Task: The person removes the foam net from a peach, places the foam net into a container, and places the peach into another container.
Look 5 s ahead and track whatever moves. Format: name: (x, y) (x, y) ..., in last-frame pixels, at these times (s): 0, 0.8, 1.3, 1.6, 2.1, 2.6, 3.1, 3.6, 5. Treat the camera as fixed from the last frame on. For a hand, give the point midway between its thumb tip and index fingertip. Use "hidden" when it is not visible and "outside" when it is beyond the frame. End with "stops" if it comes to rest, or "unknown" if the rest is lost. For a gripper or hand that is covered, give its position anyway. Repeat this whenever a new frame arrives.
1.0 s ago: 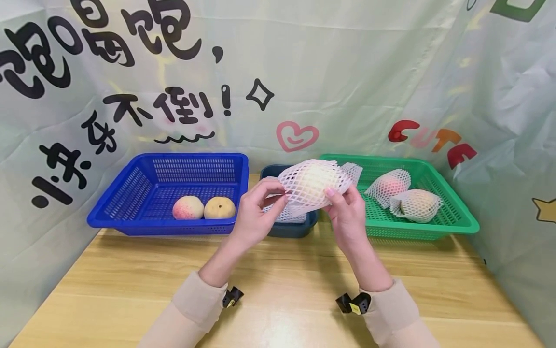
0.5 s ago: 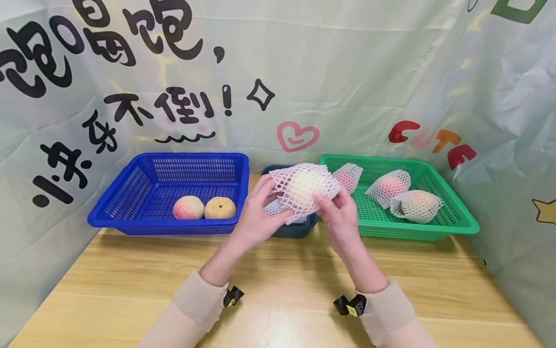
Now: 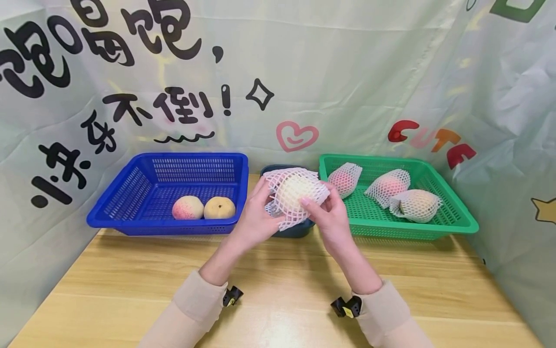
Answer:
pale yellow peach with pink blush: (297, 192) (292, 193) (289, 193) (288, 193) (287, 192) (278, 187) (238, 184) (193, 183) (158, 201)
white foam net: (295, 195) (297, 194) (301, 191) (304, 190) (312, 188) (318, 184) (302, 185) (284, 196) (277, 211)
left hand: (296, 198) (296, 198) (293, 196) (292, 195) (291, 194) (283, 189) (243, 185) (199, 185) (165, 201)
right hand: (312, 192) (313, 190) (316, 189) (321, 189) (327, 188) (336, 181) (319, 188) (303, 193) (293, 207)

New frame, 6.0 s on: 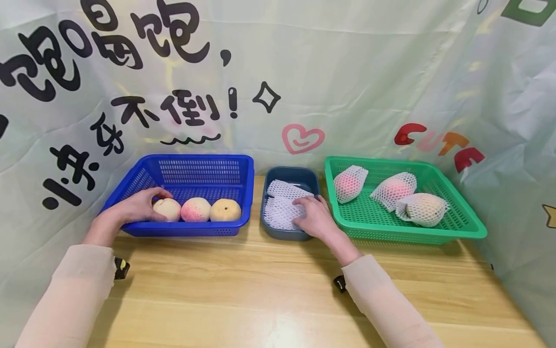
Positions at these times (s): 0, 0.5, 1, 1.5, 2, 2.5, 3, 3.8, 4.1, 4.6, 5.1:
yellow peach: (427, 209) (427, 209) (427, 209) (427, 209) (427, 209) (427, 209) (426, 209) (415, 206) (417, 206) (424, 201) (426, 195)
white foam net: (422, 209) (422, 209) (422, 209) (422, 209) (422, 209) (422, 209) (419, 209) (409, 208) (409, 208) (416, 202) (418, 195)
left hand: (174, 211) (178, 206) (175, 197) (173, 188) (201, 208) (220, 229) stops
right hand: (298, 213) (298, 206) (301, 195) (328, 185) (381, 186) (422, 192) (433, 193) (419, 201) (420, 199) (426, 194) (428, 185)

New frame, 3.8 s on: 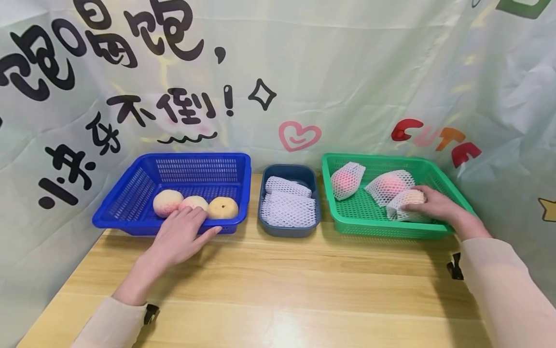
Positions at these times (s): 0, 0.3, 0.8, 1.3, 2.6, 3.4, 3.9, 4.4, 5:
yellow peach: (412, 202) (413, 201) (420, 196) (422, 190) (350, 212) (304, 250) (299, 257) (300, 257) (304, 254)
white foam net: (406, 204) (405, 203) (412, 198) (414, 190) (343, 218) (300, 259) (294, 266) (296, 266) (300, 263)
right hand: (416, 197) (418, 195) (423, 189) (424, 181) (349, 207) (302, 247) (295, 257) (297, 255) (303, 252)

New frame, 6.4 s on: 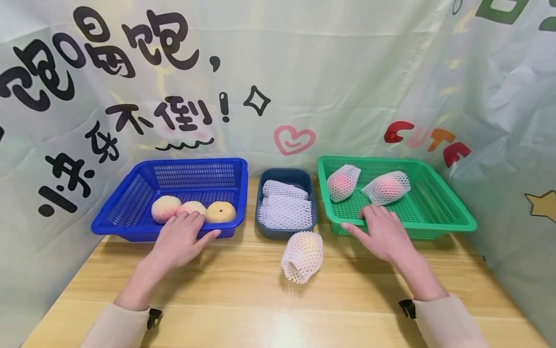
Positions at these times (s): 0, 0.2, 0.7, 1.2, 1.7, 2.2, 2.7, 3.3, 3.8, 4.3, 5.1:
yellow peach: (305, 250) (305, 250) (305, 250) (305, 250) (305, 250) (305, 252) (305, 254) (307, 257) (305, 246) (298, 221) (304, 218)
white foam net: (302, 256) (302, 256) (302, 256) (302, 256) (302, 256) (305, 258) (305, 260) (305, 263) (305, 252) (298, 225) (303, 223)
left hand: (215, 231) (215, 232) (218, 227) (265, 218) (321, 228) (327, 252) (321, 259) (320, 264) (320, 249) (311, 223) (315, 220)
right hand: (358, 223) (358, 225) (357, 225) (357, 224) (357, 224) (357, 223) (356, 223) (357, 223) (356, 224) (353, 213) (330, 210)

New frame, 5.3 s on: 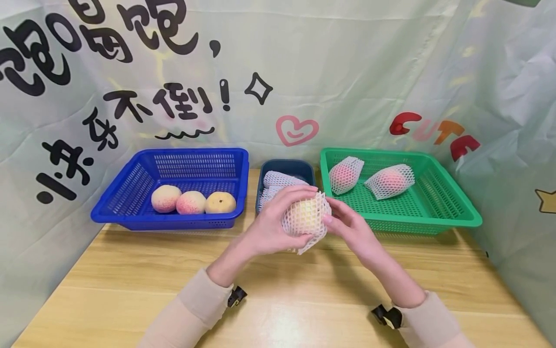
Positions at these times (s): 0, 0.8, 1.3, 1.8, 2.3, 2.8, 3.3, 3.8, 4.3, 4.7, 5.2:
yellow peach: (307, 216) (312, 225) (320, 216) (337, 198) (339, 197) (329, 202) (317, 209) (313, 212) (310, 210) (308, 208) (298, 201)
white foam net: (307, 220) (310, 229) (315, 221) (330, 201) (328, 200) (322, 204) (315, 211) (313, 214) (315, 212) (317, 210) (318, 201)
left hand: (319, 218) (326, 227) (323, 218) (302, 202) (311, 211) (313, 211) (314, 220) (314, 220) (311, 217) (309, 211) (301, 202)
right hand: (328, 207) (326, 214) (332, 210) (353, 194) (354, 193) (345, 199) (331, 209) (328, 208) (333, 208) (339, 206) (342, 192)

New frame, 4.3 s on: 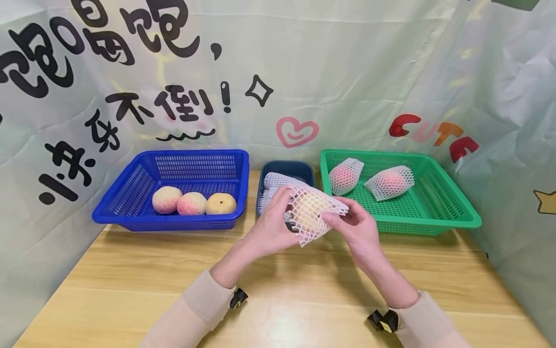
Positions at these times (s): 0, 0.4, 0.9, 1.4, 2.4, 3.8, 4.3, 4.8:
yellow peach: (310, 211) (308, 208) (298, 201) (256, 184) (221, 172) (224, 182) (226, 178) (226, 177)
white foam net: (314, 213) (316, 210) (318, 201) (304, 176) (281, 202) stops
left hand: (311, 217) (309, 212) (301, 203) (260, 185) (226, 170) (227, 179) (223, 173) (220, 160)
right hand: (333, 209) (339, 207) (342, 193) (324, 173) (296, 195) (290, 214) (290, 214) (288, 206)

